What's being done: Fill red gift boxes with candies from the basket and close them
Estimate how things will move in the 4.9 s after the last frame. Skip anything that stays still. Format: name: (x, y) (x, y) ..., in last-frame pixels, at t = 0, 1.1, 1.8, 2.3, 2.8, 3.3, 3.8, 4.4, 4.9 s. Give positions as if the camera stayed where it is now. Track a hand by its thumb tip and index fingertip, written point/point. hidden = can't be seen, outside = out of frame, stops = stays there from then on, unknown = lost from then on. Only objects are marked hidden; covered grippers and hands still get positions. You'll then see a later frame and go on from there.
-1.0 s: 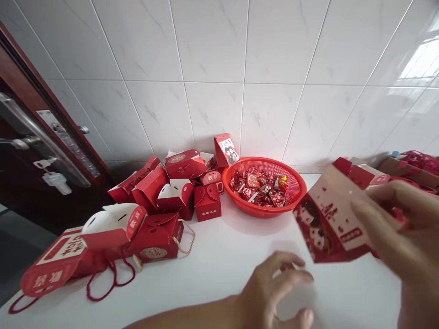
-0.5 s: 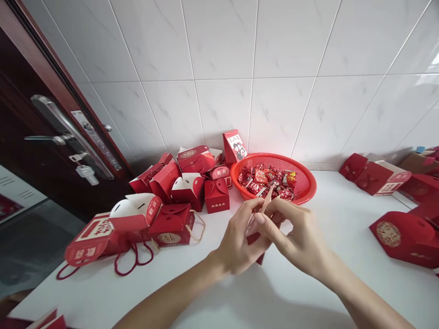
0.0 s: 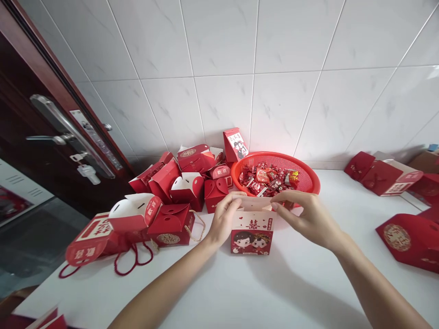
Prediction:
red and cream gift box with cartoon couple: (252, 228) (257, 231) (262, 239) (264, 239) (261, 238) stops
handful of red wrapped candies: hidden hidden hidden hidden hidden hidden (286, 181) (284, 170) (255, 169)
left hand: (242, 197)/(247, 197) (237, 212)/(250, 211) (251, 215)/(258, 221) (259, 215)/(264, 222) (260, 218)/(263, 227) (259, 222)/(265, 223) (261, 223)/(265, 220) (251, 203)/(257, 204) (264, 174)/(259, 174)
right hand: (273, 205)/(268, 210) (272, 225)/(280, 238) (289, 170)/(292, 170) (276, 175)/(282, 175) (275, 167)/(278, 169) (277, 178)/(279, 176) (276, 179)/(278, 178) (280, 165)/(277, 162) (260, 169)/(261, 171)

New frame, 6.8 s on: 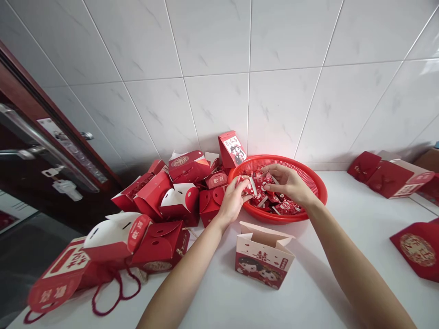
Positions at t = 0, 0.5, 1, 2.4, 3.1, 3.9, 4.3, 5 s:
handful of red wrapped candies: (248, 186) (249, 181) (248, 179) stops
right hand: (262, 187)/(261, 174) (260, 182)/(258, 167) (270, 192)/(266, 194) (284, 192)/(278, 184) (283, 185)/(278, 177) unknown

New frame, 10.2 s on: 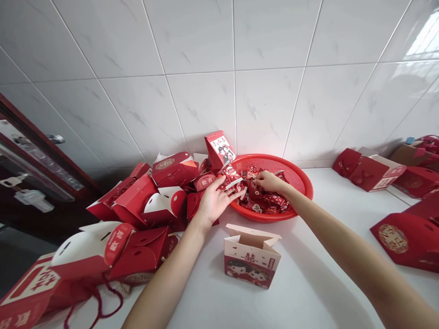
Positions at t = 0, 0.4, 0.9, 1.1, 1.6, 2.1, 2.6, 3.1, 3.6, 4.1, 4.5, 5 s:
right hand: (254, 181)/(256, 188) (265, 182)/(260, 181) (253, 187)/(248, 188) (247, 203)/(243, 197) (240, 201)/(240, 193) (239, 194)/(239, 187) (238, 188)/(239, 185) (260, 180)/(270, 182) (263, 181)/(266, 179) (265, 177)/(266, 174) stops

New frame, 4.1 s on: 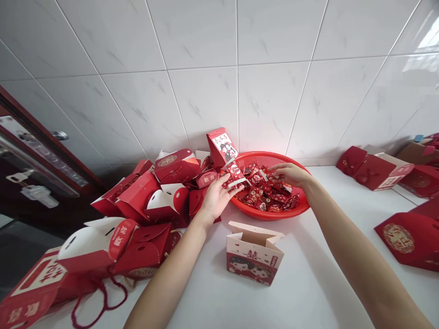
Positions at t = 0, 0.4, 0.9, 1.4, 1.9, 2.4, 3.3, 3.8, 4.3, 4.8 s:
handful of red wrapped candies: (233, 175) (230, 174) (232, 175) (232, 176) (231, 177) (231, 177) (230, 178) (230, 177) (219, 175) (221, 177)
left hand: (230, 174)/(230, 172) (226, 173)/(226, 173) (229, 174)/(228, 173) (233, 176)/(230, 175) (231, 176)/(227, 172) (233, 176)/(229, 174) (241, 183)/(231, 173) (242, 181)/(231, 173) (230, 175)/(221, 171) (235, 178)/(226, 174)
right hand: (268, 175)/(268, 172) (267, 173)/(266, 167) (267, 176)/(267, 169) (253, 174)/(253, 168) (253, 174)/(254, 168) (245, 182)/(241, 177) (243, 185)/(242, 180) (242, 184)/(241, 179) (259, 175)/(256, 178) (246, 180)/(240, 180)

